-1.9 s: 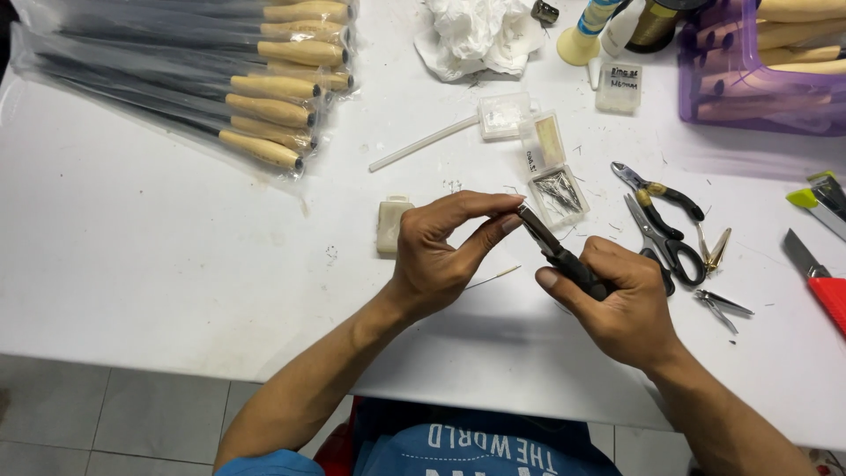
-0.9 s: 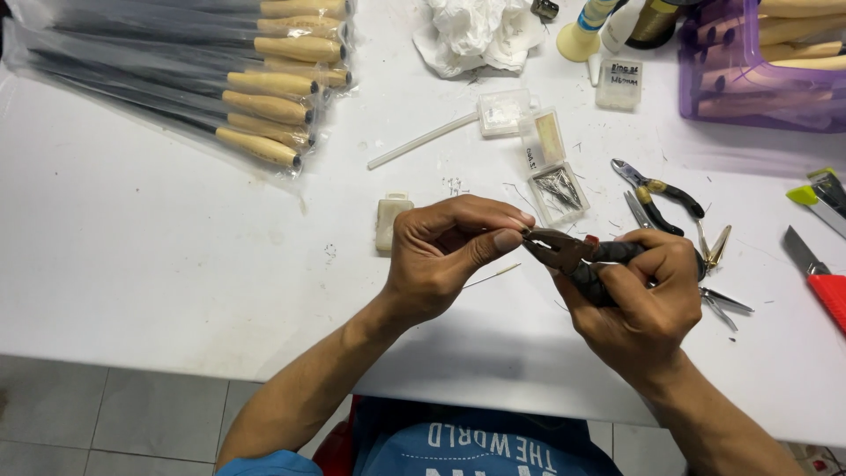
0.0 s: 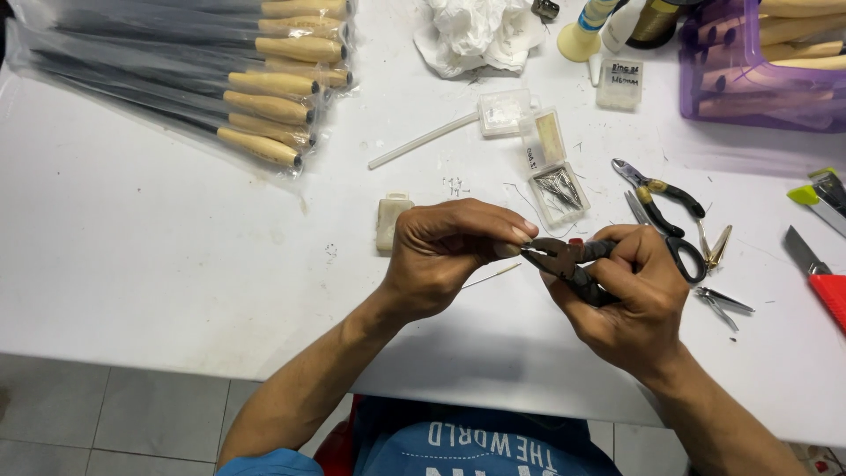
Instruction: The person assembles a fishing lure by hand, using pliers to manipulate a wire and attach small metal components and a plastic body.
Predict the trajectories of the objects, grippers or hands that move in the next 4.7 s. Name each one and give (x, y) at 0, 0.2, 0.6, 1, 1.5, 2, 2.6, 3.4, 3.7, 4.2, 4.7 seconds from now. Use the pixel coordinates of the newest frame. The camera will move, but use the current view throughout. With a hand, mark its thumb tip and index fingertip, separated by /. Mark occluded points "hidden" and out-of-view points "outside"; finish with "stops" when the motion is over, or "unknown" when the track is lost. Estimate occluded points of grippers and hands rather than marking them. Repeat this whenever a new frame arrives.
black-handled combination pliers: (574, 262) (573, 262) (568, 252) (557, 247) (555, 244) (536, 244) (549, 250) stops
long thin needle tool with a pale tip: (476, 282) (476, 282) (476, 282) (476, 282) (476, 282) (500, 274) (477, 284) (488, 252) (507, 234) hidden hidden
tiny metal wire piece: (527, 245) (528, 246) (498, 188) hidden hidden hidden hidden hidden hidden hidden hidden
tiny metal wire piece: hidden hidden hidden hidden hidden hidden hidden (569, 190) (566, 208) (558, 230) (564, 229)
left hand: (512, 248)/(519, 240) (517, 252)/(518, 240) (487, 197)/(489, 194) (433, 179)/(433, 189) (441, 181)/(442, 181) (494, 284)/(492, 277) (494, 263)/(496, 258) (511, 229)/(516, 225) (525, 227)/(535, 215) (531, 247)/(559, 226) (543, 238)/(555, 216)
right hand: (548, 268)/(588, 289) (546, 267)/(584, 287) (551, 260)/(584, 275) (546, 264)/(581, 277) (548, 266)/(579, 269) (545, 273)/(560, 260) (559, 203)/(566, 196) (576, 177)/(574, 185) (572, 215)/(569, 216) (559, 233)/(561, 240) (587, 218)/(570, 235)

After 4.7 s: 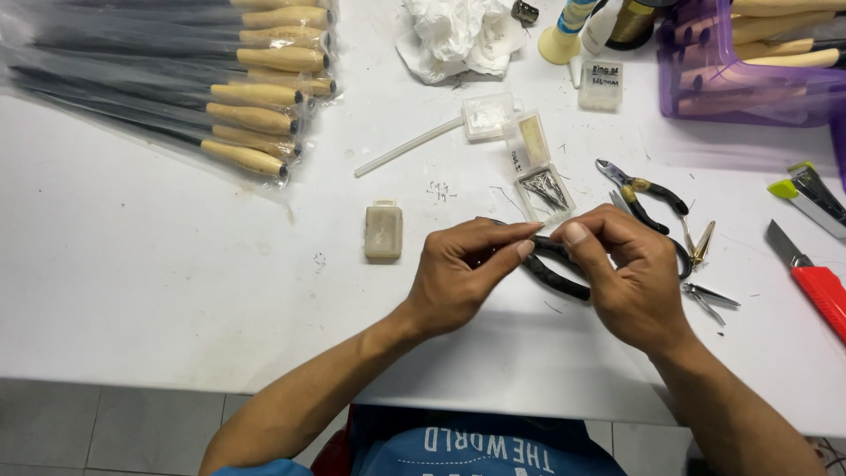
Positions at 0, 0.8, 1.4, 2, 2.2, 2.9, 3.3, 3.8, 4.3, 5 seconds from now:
black-handled combination pliers: (545, 259) (545, 259) (545, 259) (545, 259) (545, 259) (529, 253) (580, 245) (565, 260) (571, 268) (563, 261)
tiny metal wire piece: (549, 234) (552, 237) (549, 260) (549, 266) (534, 249) (488, 193) (501, 219) (505, 234) (515, 242) (503, 237)
left hand: (528, 244)/(539, 221) (528, 256)/(541, 236) (522, 267)/(554, 253) (525, 271)/(556, 259) (510, 251)/(536, 239) (473, 211)/(483, 191) (484, 232)/(487, 218) (489, 241)/(494, 230) (490, 249)/(505, 239) (484, 232)/(491, 235)
right hand: (570, 223)/(555, 240) (568, 244)/(555, 233) (556, 267)/(547, 248) (556, 263)/(542, 268) (554, 257)/(541, 258) (523, 270)/(542, 235) (553, 264)/(609, 258) (542, 282)/(593, 290) (547, 279)/(606, 292) (538, 278)/(586, 288)

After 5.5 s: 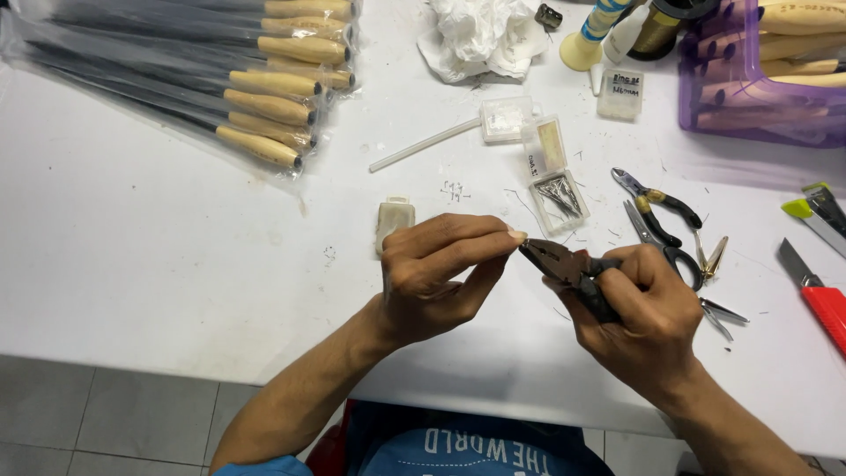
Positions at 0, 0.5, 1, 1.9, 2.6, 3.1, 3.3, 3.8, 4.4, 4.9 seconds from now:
black-handled combination pliers: (580, 274) (577, 274) (575, 273) (569, 280) (582, 274) (562, 271) (536, 289) (519, 311) (532, 264) (558, 253)
small beige plastic case: (394, 225) (394, 225) (394, 225) (394, 225) (394, 225) (420, 212) (453, 227) (464, 278) (424, 254) (390, 233)
tiny metal wire piece: (521, 243) (517, 242) (518, 241) (529, 249) (538, 241) (511, 242) (480, 267) (468, 292) (482, 232) (511, 207)
left hand: (505, 236)/(515, 241) (506, 232)/(512, 235) (505, 233)/(512, 232) (514, 248)/(530, 249) (507, 246)/(481, 229) (436, 229)/(424, 180) (464, 227)/(485, 203) (478, 262)/(501, 258) (413, 212)/(403, 180) (515, 218)/(500, 187)
right hand: (559, 267)/(614, 311) (546, 288)/(589, 291) (553, 296)/(601, 316) (590, 276)/(554, 295) (596, 279)/(566, 281) (568, 262)/(549, 277) (534, 284)/(525, 297) (518, 308)/(516, 321) (523, 266)/(534, 274) (541, 265)/(582, 286)

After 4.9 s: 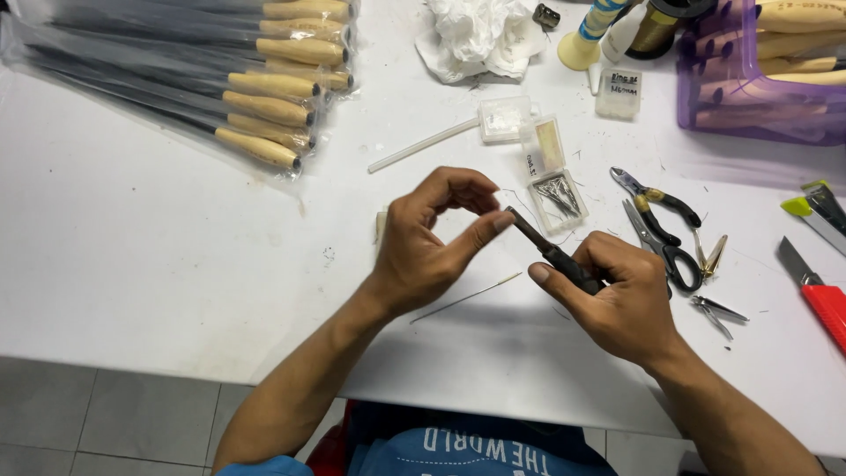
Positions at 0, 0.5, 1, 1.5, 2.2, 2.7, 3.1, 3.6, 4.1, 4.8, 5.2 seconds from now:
black-handled combination pliers: (554, 254) (546, 269) (570, 265) (567, 264) (539, 271) (542, 277) (550, 268) (536, 258) (549, 265) stops
long thin needle tool with a pale tip: (467, 297) (467, 297) (467, 297) (467, 297) (467, 297) (467, 297) (467, 297) (459, 290) (504, 268) (510, 259) (519, 246)
tiny metal wire piece: (508, 209) (519, 227) (522, 242) (519, 238) (460, 186) hidden hidden hidden hidden hidden hidden
left hand: (510, 219)/(495, 189) (509, 233)/(519, 223) (510, 255)/(511, 236) (509, 248)/(511, 234) (452, 186)/(455, 185) (432, 189)/(441, 188) (470, 228)/(464, 219) (497, 293)/(498, 285) (497, 269)/(502, 260) (510, 254)/(518, 242) (516, 249)/(525, 238)
right hand: (538, 267)/(579, 287) (528, 293)/(565, 318) (541, 261)/(592, 295) (567, 248)/(608, 298) (538, 277)/(575, 288) (537, 283)/(569, 295) (545, 277)/(576, 291) (544, 278)/(562, 273) (565, 210)/(570, 201) (574, 202)/(573, 204) (582, 196)/(578, 197)

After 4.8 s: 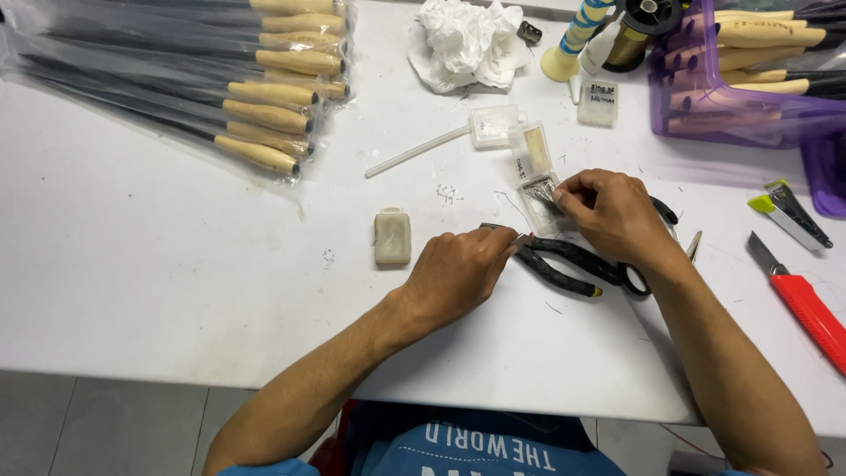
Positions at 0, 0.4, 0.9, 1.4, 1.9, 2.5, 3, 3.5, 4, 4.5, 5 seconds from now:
long thin needle tool with a pale tip: (516, 241) (523, 227) (543, 226) (555, 226) (555, 229) (532, 225) hidden hidden hidden hidden hidden
tiny metal wire piece: hidden (564, 196) (555, 224) (554, 231) (555, 230) (563, 230) (557, 247) (554, 251) (556, 257) (511, 192) (516, 206)
left hand: (507, 248)/(514, 237) (512, 242)/(521, 231) (525, 242)/(538, 232) (532, 248)/(554, 229) (534, 245)/(552, 228) (520, 240)/(534, 219) (534, 261)/(560, 246) (529, 258)/(562, 243) (533, 260)/(564, 249) (498, 210)/(511, 192) (498, 223)/(513, 203)
right hand: (564, 199)/(563, 201) (572, 192)/(568, 193) (558, 228)/(557, 218) (557, 234)/(566, 227) (561, 236)/(569, 227) (569, 233)/(569, 227) (559, 255)/(549, 233) (560, 252)/(548, 248) (563, 258)/(549, 261) (547, 248)/(542, 243) (534, 269)/(542, 232)

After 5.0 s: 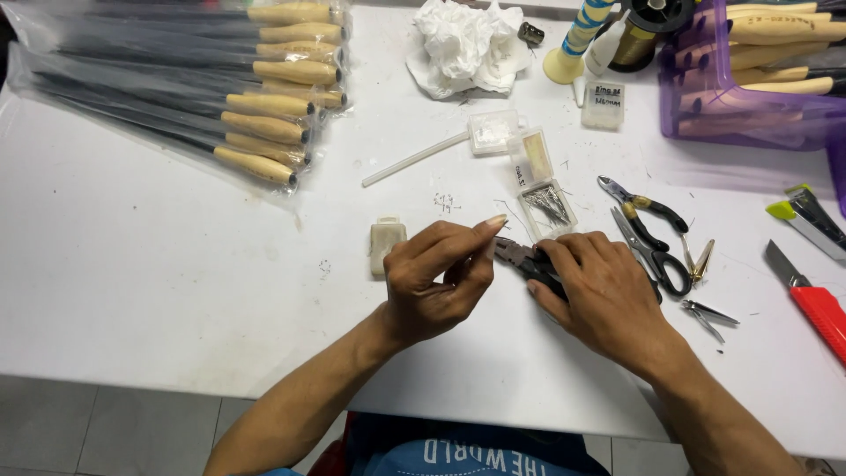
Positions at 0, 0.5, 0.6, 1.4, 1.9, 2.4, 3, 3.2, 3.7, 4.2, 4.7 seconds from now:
black-handled combination pliers: (539, 266) (580, 269) (583, 273) (571, 286) (579, 282) (545, 296) (551, 284) (555, 284) (557, 285) (544, 293) (544, 292)
tiny metal wire piece: (506, 223) (512, 247) (513, 250) (526, 266) (525, 254) (516, 265) (505, 259) (507, 259) (504, 254) (512, 259) (515, 258)
left hand: (488, 240)/(501, 222) (493, 256)/(498, 245) (492, 258)/(498, 249) (499, 268)/(512, 261) (495, 254)/(516, 252) (495, 256)/(502, 258) (492, 254)/(495, 251) (494, 254)/(500, 254) (491, 250)/(493, 247) (492, 254)/(503, 254) (498, 254)/(509, 255)
right hand: (534, 282)/(542, 244) (562, 281)/(606, 279) (564, 287)/(612, 301) (554, 311)/(602, 319) (574, 274)/(633, 311) (544, 317)/(583, 326) (546, 285)/(598, 312) (544, 293)/(595, 313) (550, 284)/(602, 315) (538, 314)/(593, 329) (572, 308)/(561, 278)

